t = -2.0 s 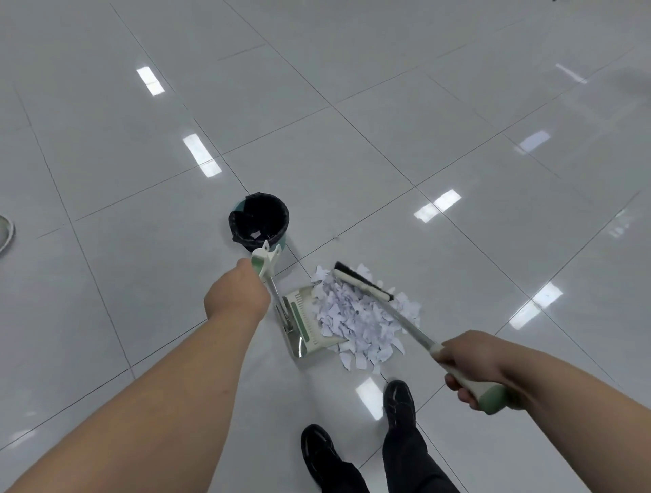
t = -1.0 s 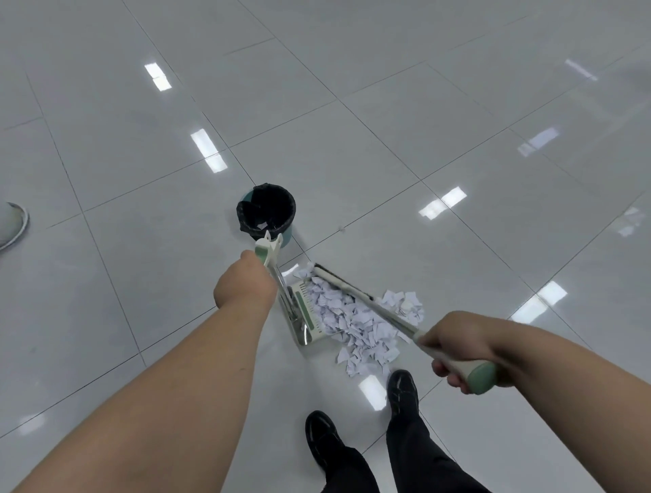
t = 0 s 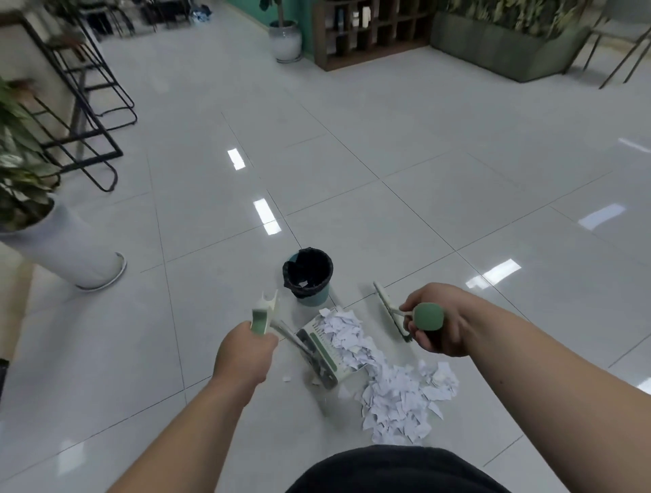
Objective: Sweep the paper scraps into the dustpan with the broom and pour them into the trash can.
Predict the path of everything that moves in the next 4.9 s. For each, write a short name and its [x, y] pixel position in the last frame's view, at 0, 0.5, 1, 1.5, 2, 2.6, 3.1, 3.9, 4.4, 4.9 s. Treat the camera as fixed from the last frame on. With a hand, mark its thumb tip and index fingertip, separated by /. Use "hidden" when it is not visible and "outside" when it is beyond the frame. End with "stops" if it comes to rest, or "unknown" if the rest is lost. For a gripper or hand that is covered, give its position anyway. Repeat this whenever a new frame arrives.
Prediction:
white and green long-handled dustpan: [323, 351] [358, 298] [366, 258] [318, 233] [311, 237] [329, 237] [329, 237] [324, 232] [287, 340] [276, 373]
white and green broom: [395, 312] [424, 298] [461, 277] [442, 289] [447, 262] [443, 282] [458, 287] [470, 289] [431, 267] [365, 279]
left hand: [265, 342]/[261, 344] [284, 298]/[283, 301] [285, 279]/[285, 285] [306, 273]/[305, 281] [332, 325]/[329, 322] [373, 353]/[365, 357] [343, 345]/[343, 345] [329, 349]/[330, 356] [292, 440]/[301, 463] [264, 466]/[274, 488]
right hand: [403, 313]/[406, 313] [441, 258]/[424, 259] [462, 248]/[446, 250] [456, 246]/[444, 246] [450, 240]/[442, 243] [467, 253]/[450, 255] [474, 261]/[456, 264] [476, 288]/[471, 289] [443, 309]/[442, 308] [387, 320]/[387, 317]

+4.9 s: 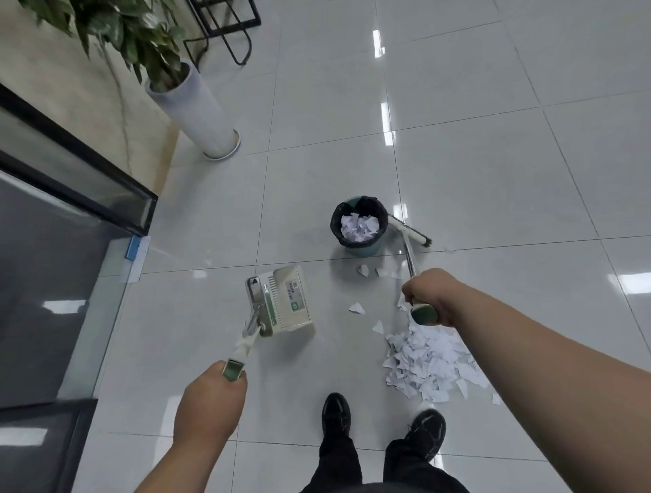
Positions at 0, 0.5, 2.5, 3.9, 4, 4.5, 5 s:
white and green long-handled dustpan: [276, 302] [286, 298] [166, 418] outside outside outside outside
white and green broom: [409, 246] [410, 229] [202, 328] [397, 411] [405, 427] [434, 471] outside
pile of white paper scraps: [429, 361] [429, 361] [429, 361] [433, 468] [431, 473] outside outside
left hand: [234, 370]/[234, 390] [247, 359]/[244, 376] [96, 459]/[87, 467] outside outside outside outside
right hand: [413, 300]/[414, 297] [420, 277]/[423, 278] [262, 362]/[257, 364] [530, 491]/outside outside outside outside

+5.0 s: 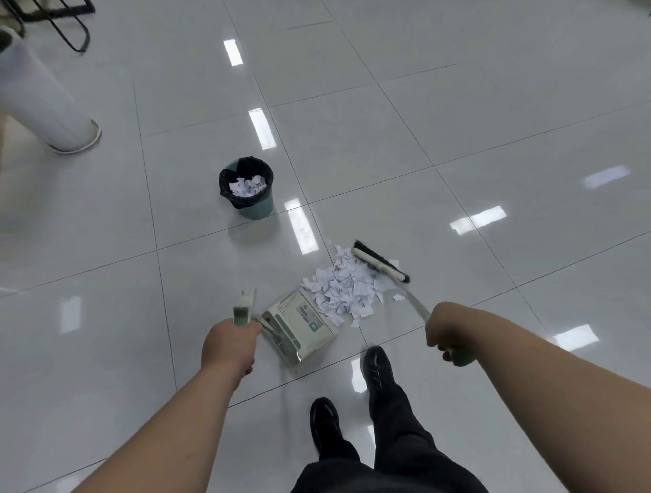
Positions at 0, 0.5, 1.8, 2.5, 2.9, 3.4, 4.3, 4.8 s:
white and green long-handled dustpan: [295, 327] [281, 342] [301, 359] [271, 301] [274, 220] [240, 116] [233, 112] [238, 116]
white and green broom: [393, 276] [333, 312] [338, 323] [355, 256] [347, 213] [354, 163] [334, 163] [338, 168]
pile of white paper scraps: [348, 287] [318, 330] [308, 339] [280, 280] [280, 194] [253, 88] [258, 119] [264, 127]
left hand: [255, 327]/[254, 335] [251, 321]/[252, 327] [278, 346]/[272, 350] [224, 312]/[218, 316] [212, 237]/[206, 244] [223, 148]/[221, 151] [278, 214]/[274, 214] [277, 220]/[277, 225]
right hand: [434, 343]/[436, 337] [438, 351]/[429, 342] [403, 362]/[404, 364] [392, 279]/[393, 280] [376, 199]/[362, 206] [366, 154]/[357, 159] [372, 148]/[360, 152] [372, 151]/[363, 152]

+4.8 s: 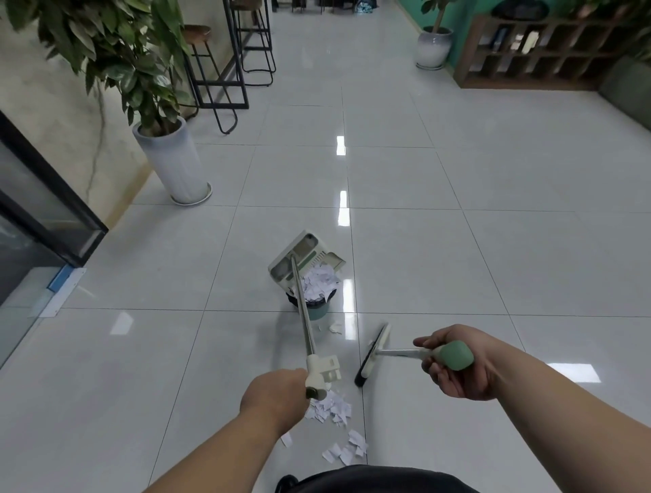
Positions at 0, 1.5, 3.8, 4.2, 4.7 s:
white and green long-handled dustpan: [300, 262] [290, 250] [88, 240] [68, 250] [42, 286]
white and green broom: [381, 353] [416, 342] [142, 198] [144, 229] [124, 258]
left hand: [298, 385]/[298, 387] [263, 359]/[262, 384] [36, 264]/[23, 279] [25, 262]/[15, 274] [13, 279]/outside
right hand: [426, 349]/[415, 345] [463, 390]/[460, 390] [175, 222]/[180, 225] [173, 254]/[182, 258] [138, 296]/[150, 302]

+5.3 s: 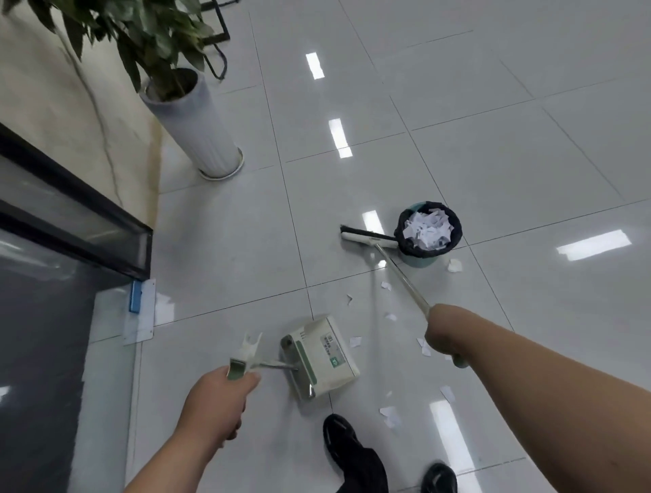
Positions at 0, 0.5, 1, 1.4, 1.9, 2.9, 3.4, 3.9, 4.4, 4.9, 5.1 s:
white and green long-handled dustpan: [317, 358] [367, 445] [436, 478] outside outside outside outside outside outside outside [327, 490]
white and green broom: [386, 256] [493, 376] [535, 387] [442, 364] [550, 472] [618, 345] [612, 387] outside outside outside outside
left hand: [254, 375]/[245, 391] [307, 429]/[299, 457] [332, 482]/outside outside outside outside outside [399, 488]/outside outside [257, 475]/[249, 483] [267, 470]/[260, 478]
right hand: [446, 339]/[441, 331] outside/[630, 442] outside [541, 460]/[514, 424] outside outside outside outside outside outside outside

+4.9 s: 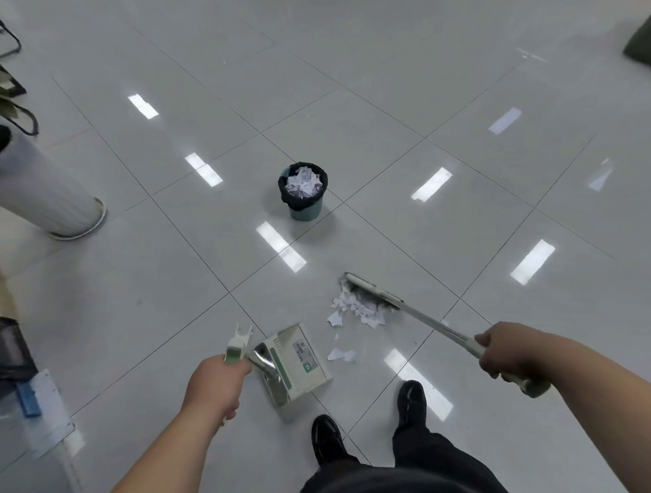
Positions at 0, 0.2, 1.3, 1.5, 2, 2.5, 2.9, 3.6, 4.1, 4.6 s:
white and green long-handled dustpan: [290, 365] [297, 352] [375, 318] [385, 322] [372, 323] [338, 322] [330, 322] [346, 348] [341, 359] [313, 357]
white and green broom: [397, 303] [397, 288] [505, 319] [505, 347] [420, 314] [428, 300] [400, 313] [440, 336] [389, 347] [369, 313]
left hand: [243, 370]/[239, 375] [249, 366]/[246, 372] [346, 306]/[343, 306] [362, 310]/[361, 312] [352, 310]/[352, 312] [312, 309]/[310, 313] [298, 305]/[300, 307] [315, 327]/[313, 329] [310, 345]/[307, 347] [274, 358]/[271, 361]
right hand: [500, 371]/[489, 368] [496, 362]/[486, 358] [583, 440]/[573, 434] [535, 442]/[539, 442] [489, 398]/[491, 399] [479, 381]/[487, 374] [445, 397]/[450, 395] [489, 420]/[491, 419] [438, 429]/[440, 434] [436, 403]/[445, 402]

